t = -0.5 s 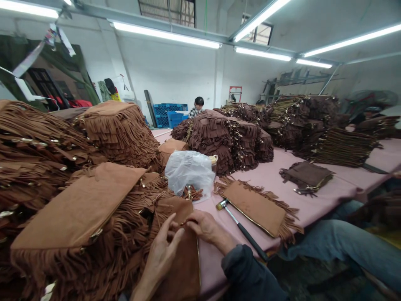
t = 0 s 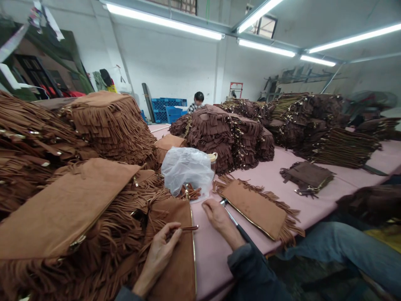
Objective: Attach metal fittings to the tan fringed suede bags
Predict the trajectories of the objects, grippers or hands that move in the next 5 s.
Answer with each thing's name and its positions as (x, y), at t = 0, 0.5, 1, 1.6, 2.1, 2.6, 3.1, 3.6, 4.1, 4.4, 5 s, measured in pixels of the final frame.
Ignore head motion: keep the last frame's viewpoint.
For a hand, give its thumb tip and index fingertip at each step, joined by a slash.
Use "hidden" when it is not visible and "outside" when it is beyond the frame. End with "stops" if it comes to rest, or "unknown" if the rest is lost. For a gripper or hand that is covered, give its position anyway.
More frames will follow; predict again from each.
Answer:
tan fringed suede bag: (174, 253) (174, 262) (174, 262) (175, 261) (178, 271) (174, 286) (174, 287) (174, 289) (174, 290) (174, 290) (177, 294)
suede pull tab with gold tips: (188, 228) (188, 229) (186, 227) (207, 207) (217, 203) (206, 205) (202, 206) (202, 206) (203, 208) (193, 217) (200, 215)
left hand: (182, 231)/(183, 227) (180, 232)/(181, 225) (179, 235)/(182, 230) (189, 233)/(188, 231) (191, 205)/(192, 206) (197, 217)/(198, 217) (196, 218)/(197, 218) (195, 217)/(197, 217) (195, 219)/(197, 212) (196, 222)/(197, 210) (199, 219)/(199, 218)
right hand: (206, 207)/(204, 209) (218, 206)/(215, 201) (183, 224)/(184, 234) (198, 208)/(200, 211) (209, 203)/(208, 205) (203, 207)/(201, 207) (199, 206)/(198, 208) (199, 206)/(198, 207) (201, 207)/(200, 208) (193, 219)/(191, 215) (204, 214)/(202, 213)

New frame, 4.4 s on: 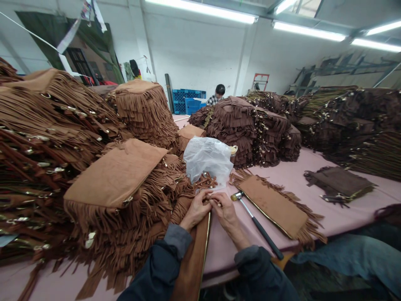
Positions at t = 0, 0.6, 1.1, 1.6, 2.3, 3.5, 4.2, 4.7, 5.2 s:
tan fringed suede bag: (194, 253) (195, 256) (196, 255) (196, 257) (197, 256) hidden (273, 205) stops
tan fringed suede bag: (117, 175) (117, 175) (117, 175) (117, 175) (117, 175) (117, 174) (199, 225) (201, 247) (209, 235)
small mallet with black handle: (257, 224) (257, 224) (255, 220) (243, 222) (254, 222) stops
suede pull tab with gold tips: hidden hidden hidden hidden hidden hidden hidden (206, 181) (193, 178)
left hand: (214, 204)/(215, 194) (217, 202)/(217, 201) (216, 203)/(216, 204) (215, 203)/(215, 203) (214, 201)/(214, 201) (139, 190)/(135, 182) (216, 242)/(219, 240) (211, 190)/(211, 186) (199, 183)/(199, 185)
right hand: (212, 200)/(210, 197) (221, 199)/(219, 198) (245, 206)/(246, 205) (230, 205)/(227, 205) (241, 202)/(240, 201) unknown

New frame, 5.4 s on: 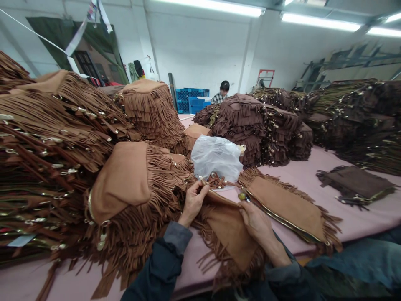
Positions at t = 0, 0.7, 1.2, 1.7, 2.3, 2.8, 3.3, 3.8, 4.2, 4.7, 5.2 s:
tan fringed suede bag: (231, 230) (231, 231) (220, 238) (239, 274) (245, 284) (242, 285) (225, 289) outside (205, 268) (207, 252) (209, 251)
suede pull tab with gold tips: (202, 181) hidden hidden hidden hidden hidden hidden (225, 217) (222, 183) (220, 195) (221, 198)
left hand: (208, 187)/(209, 188) (211, 198)/(203, 187) (271, 290)/(267, 283) outside (234, 248)/(232, 249) (208, 216)/(208, 215) (209, 211)/(211, 210) (235, 227)/(232, 232) (224, 195)/(225, 187) (219, 201)/(222, 199) (219, 207)/(219, 209)
right hand: (242, 212)/(238, 208) (263, 242)/(261, 236) (265, 277)/(256, 269) (281, 294)/(277, 288) outside outside outside outside (213, 212)/(213, 213) (224, 198)/(221, 203) (225, 205)/(225, 208)

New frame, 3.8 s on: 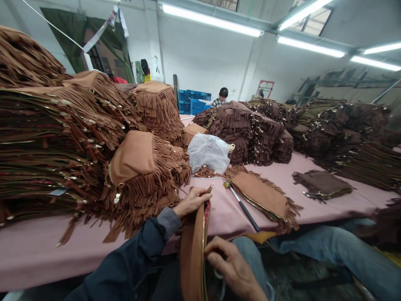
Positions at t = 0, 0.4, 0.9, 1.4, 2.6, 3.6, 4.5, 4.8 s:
tan fringed suede bag: (194, 249) (190, 223) (192, 215) (193, 216) (172, 206) (181, 215) stops
suede pull tab with gold tips: (207, 190) (207, 165) (207, 178) (208, 181) (199, 184) (212, 181) (211, 179) (210, 179)
left hand: (213, 195)/(211, 201) (207, 172)/(209, 168) (205, 182)/(208, 182) (205, 188)/(205, 190) (190, 169)/(190, 173) (200, 176)/(200, 180) (203, 182)/(202, 183) (202, 179)/(204, 182)
right hand: (210, 255)/(208, 257) (198, 183)/(198, 186) (209, 179)/(207, 184) (210, 186)/(209, 188) (194, 193)/(191, 199) (211, 175)/(210, 180) (207, 177)/(207, 184) (211, 177)/(211, 178)

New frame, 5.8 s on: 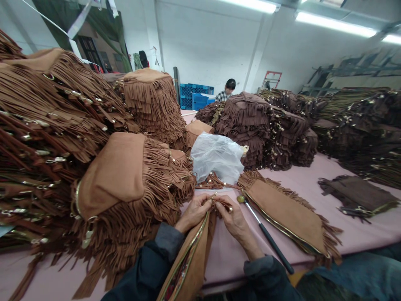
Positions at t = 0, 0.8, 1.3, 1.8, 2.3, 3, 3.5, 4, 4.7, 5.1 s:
tan fringed suede bag: (188, 259) (190, 261) (192, 263) (183, 261) (190, 260) (199, 279) (208, 289) (197, 285) (199, 283) (201, 281)
small mallet with black handle: (264, 231) (264, 231) (264, 231) (264, 231) (264, 231) (264, 231) (264, 231) (264, 231) (270, 233) (259, 244)
suede pull tab with gold tips: (222, 204) (217, 208) (210, 211) (214, 204) (215, 204) (214, 214) (206, 214) (218, 217) (222, 210) (222, 209)
left hand: (214, 201)/(217, 205) (213, 202)/(216, 205) (219, 208)/(222, 209) (214, 199)/(217, 205) (215, 206)/(213, 205) (220, 212)/(216, 210) (213, 212)/(212, 208) (225, 213)/(224, 212) (220, 212)/(221, 212) (218, 211)/(220, 210)
right hand: (218, 204)/(214, 200) (216, 206)/(210, 200) (219, 205)/(213, 202) (221, 205)/(215, 202) (217, 203)/(214, 200) (227, 216)/(222, 216) (237, 212)/(230, 210) unknown

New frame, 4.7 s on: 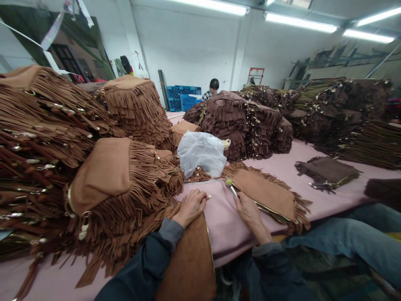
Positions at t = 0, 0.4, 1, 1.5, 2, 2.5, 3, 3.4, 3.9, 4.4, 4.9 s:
tan fringed suede bag: (188, 259) (190, 257) (188, 256) (189, 259) (188, 260) (186, 255) (188, 255) (192, 249) (196, 232) (215, 198) (245, 195)
small mallet with black handle: (247, 211) (238, 221) (238, 222) (237, 224) (237, 224) (233, 217) (227, 217) stops
suede pull tab with gold tips: (206, 198) (206, 197) (205, 200) (203, 201) (204, 201) (198, 200) (200, 201) (201, 201) (195, 191) (243, 157) hidden
left hand: (205, 199)/(206, 200) (203, 199)/(205, 199) (202, 202)/(202, 203) (199, 204)/(200, 204) (199, 204)/(200, 204) (199, 200)/(202, 199) (199, 205)/(202, 203) (201, 205)/(201, 207) (196, 193)/(195, 188) (178, 187)/(183, 185) (180, 188)/(185, 187)
right hand: (236, 197)/(235, 200) (224, 206)/(223, 207) (223, 205)/(223, 206) (221, 208)/(217, 201) (222, 209)/(218, 199) (217, 195)/(212, 190) (207, 195)/(205, 202) (210, 190)/(207, 197) (195, 209)/(193, 198) (238, 178)/(238, 175) unknown

